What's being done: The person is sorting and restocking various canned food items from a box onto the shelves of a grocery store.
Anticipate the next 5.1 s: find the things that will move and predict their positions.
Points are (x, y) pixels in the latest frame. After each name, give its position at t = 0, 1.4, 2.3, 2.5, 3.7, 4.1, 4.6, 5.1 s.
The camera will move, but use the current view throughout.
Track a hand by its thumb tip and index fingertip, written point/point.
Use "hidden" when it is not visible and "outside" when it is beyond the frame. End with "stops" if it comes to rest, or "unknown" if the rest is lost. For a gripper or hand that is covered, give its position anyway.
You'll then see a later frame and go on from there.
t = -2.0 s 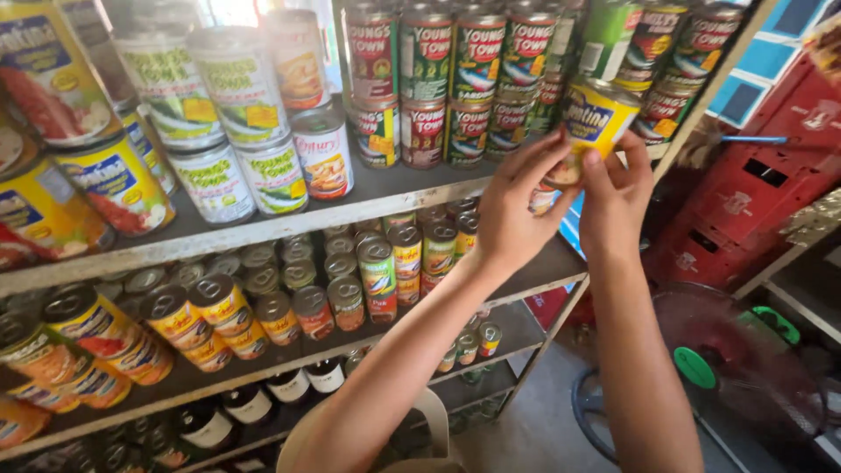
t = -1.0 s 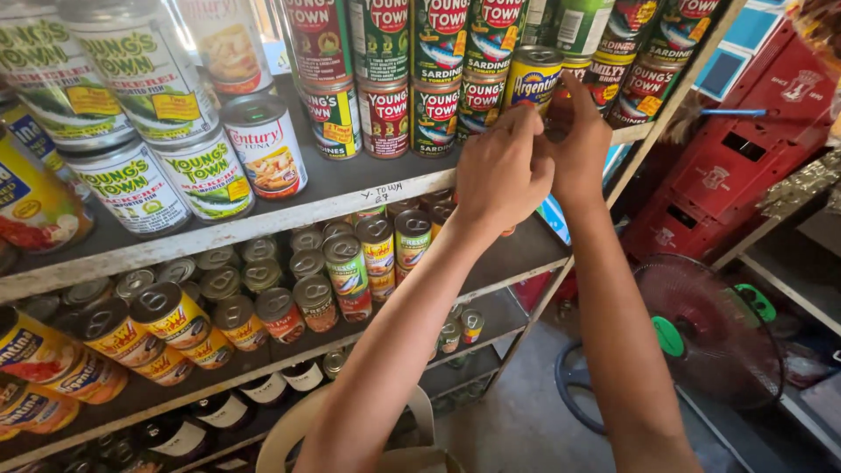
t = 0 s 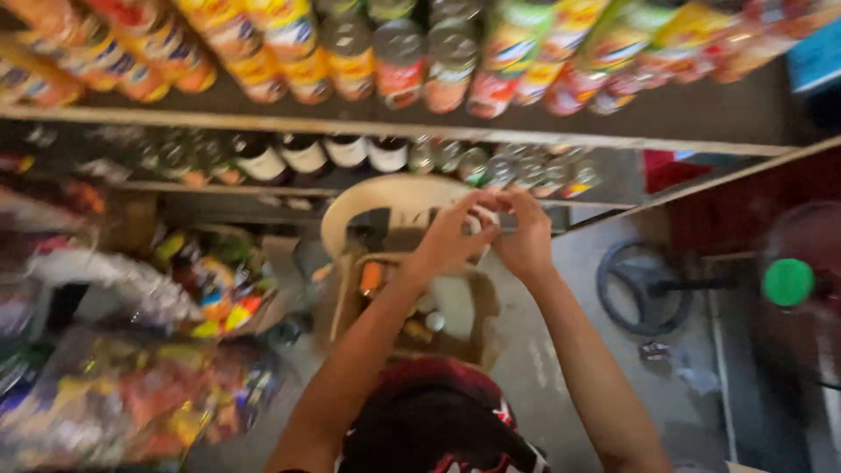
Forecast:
yellow Wow Ulam afritada can: hidden (409, 328) hidden hidden (796, 128) hidden hidden hidden
left hand: (495, 231)/(497, 207) (379, 340)/(371, 330) (371, 338)/(366, 324) (373, 336)/(370, 323) (729, 190)/(815, 74) unknown
right hand: (487, 217)/(497, 197) (424, 328)/(433, 309) (395, 316)/(394, 301) (397, 325)/(394, 313) (711, 163)/(840, 86) unknown

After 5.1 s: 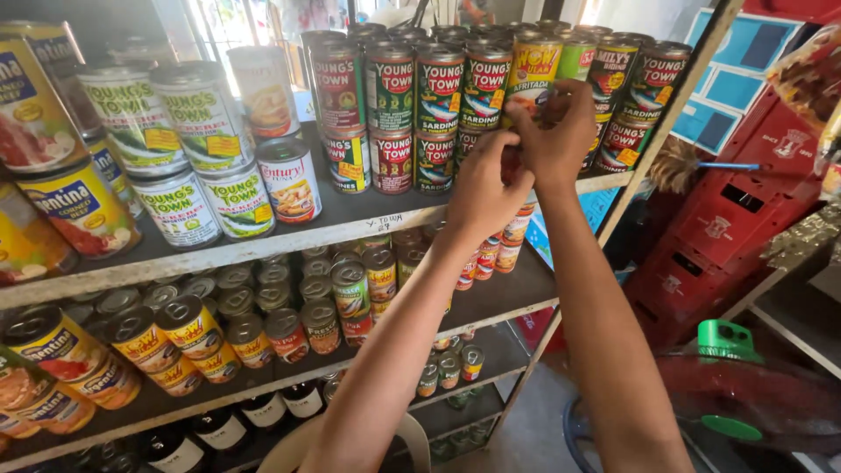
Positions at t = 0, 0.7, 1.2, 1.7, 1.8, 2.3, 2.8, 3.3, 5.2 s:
red Young's Town sardine can: (338, 87) (338, 87) (338, 87) (339, 74) (343, 69) (394, 314) outside outside hidden
left hand: (526, 168)/(515, 139) (475, 149)/(471, 127) (362, 127)/(323, 84) (366, 130)/(316, 81) (364, 133)/(311, 80) (388, 319)/(372, 279) outside outside (420, 136)/(408, 111)
right hand: (510, 105)/(555, 89) (481, 101)/(501, 79) (341, 84)/(346, 24) (345, 98)/(348, 57) (339, 96)/(358, 67) (399, 306)/(411, 270) outside outside (411, 118)/(417, 117)

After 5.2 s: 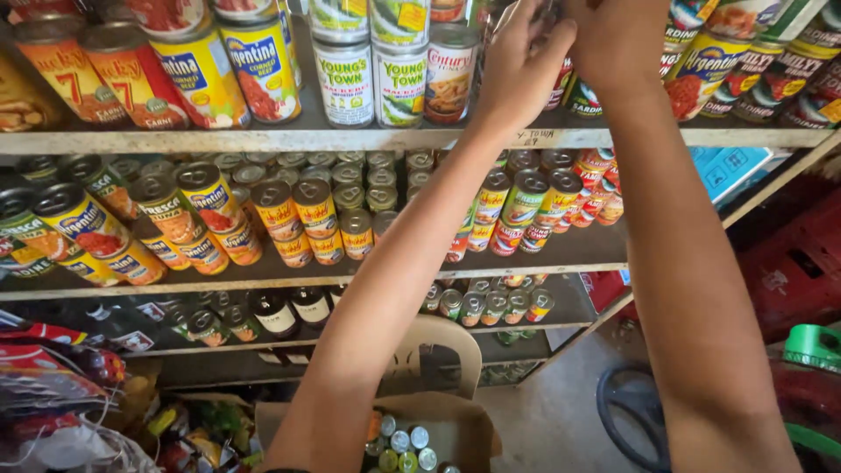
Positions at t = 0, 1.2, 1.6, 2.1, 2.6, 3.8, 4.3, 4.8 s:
green Young's Town sardine can: hidden (433, 330) (398, 423) (407, 436) hidden hidden hidden hidden
left hand: (573, 26)/outside (433, 348)/(421, 325) (402, 425)/(396, 415) (401, 426)/(402, 419) (404, 431)/(407, 427) (517, 172)/(511, 128) (530, 127)/(501, 68) (520, 122)/(481, 66)
right hand: outside (445, 324)/(456, 310) (410, 422)/(407, 413) (408, 449)/(408, 444) (409, 451)/(404, 444) (533, 138)/(549, 108) (512, 71)/(519, 72) (495, 90)/(526, 77)

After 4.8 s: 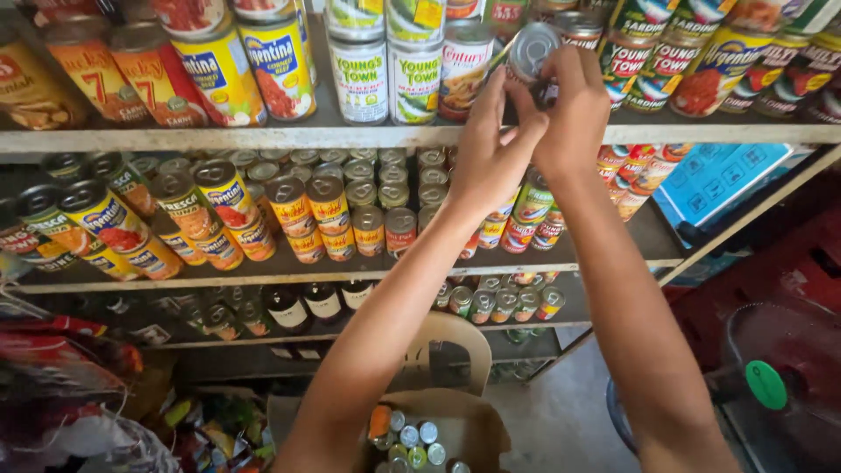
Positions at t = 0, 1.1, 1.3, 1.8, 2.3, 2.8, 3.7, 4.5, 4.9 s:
Young's Town can with yellow patch: (535, 59) (412, 398) (417, 437) outside outside hidden hidden hidden hidden
red Young's Town sardine can: (578, 37) (578, 37) (578, 37) (578, 37) (578, 37) (578, 37) (578, 37) (566, 69) (581, 75)
left hand: (542, 118)/(503, 63) (406, 405)/(394, 389) (406, 442)/(398, 437) outside outside (384, 466)/(389, 464) (536, 143)/(556, 105) (583, 83)/(554, 38) (595, 98)/(571, 32)
right hand: (516, 87)/(549, 73) (411, 411)/(417, 383) (414, 443)/(419, 425) outside outside outside (556, 145)/(580, 106) (564, 95)/(581, 82) (567, 96)/(608, 85)

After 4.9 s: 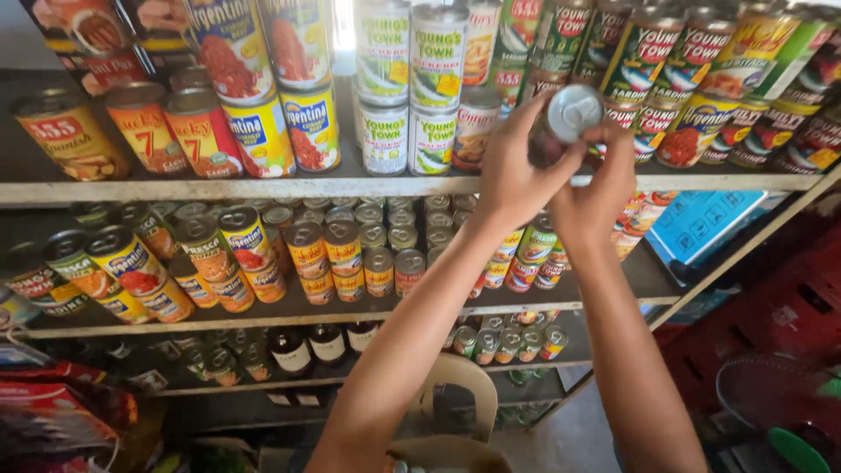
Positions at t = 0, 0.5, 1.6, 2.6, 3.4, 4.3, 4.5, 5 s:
red Young's Town sardine can: (568, 127) (483, 303) outside outside hidden hidden hidden hidden
white Century Tuna can: (474, 131) (474, 131) hidden hidden hidden (480, 132) (491, 133) (522, 175)
left hand: (579, 146)/(555, 93) (491, 324)/(470, 271) outside outside (434, 388)/(422, 368) (511, 174)/(478, 123) (511, 175)/(472, 124) (492, 208)/(484, 161)
right hand: (554, 145)/(589, 135) (486, 312)/(504, 291) outside outside (435, 386)/(426, 374) (489, 146)/(507, 96) (475, 149)/(509, 121) (509, 189)/(573, 156)

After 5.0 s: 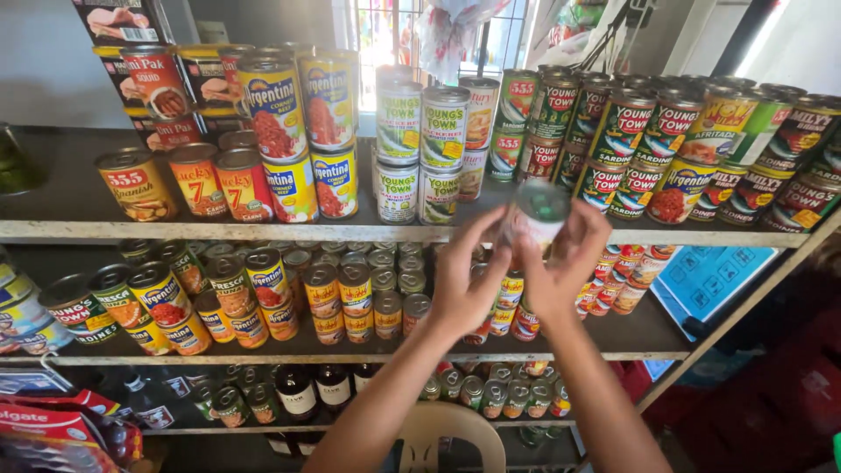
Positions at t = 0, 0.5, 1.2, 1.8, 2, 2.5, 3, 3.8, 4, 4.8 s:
white Century Tuna can: (534, 221) (460, 389) outside outside outside hidden hidden hidden hidden hidden
white Young's Town mackerel can: (444, 129) (444, 129) (444, 129) (444, 129) (444, 129) (444, 129) (444, 129) (444, 129) (459, 145) (476, 274)
left hand: (507, 250)/(499, 207) (445, 395)/(439, 368) outside outside outside outside (413, 409)/(410, 388) (478, 199)/(448, 149) (479, 201)/(443, 146) (474, 322)/(453, 261)
right hand: (522, 234)/(580, 205) (456, 385)/(474, 360) outside outside outside outside (418, 415)/(422, 391) (465, 190)/(502, 144) (456, 185)/(491, 138) (486, 292)/(508, 263)

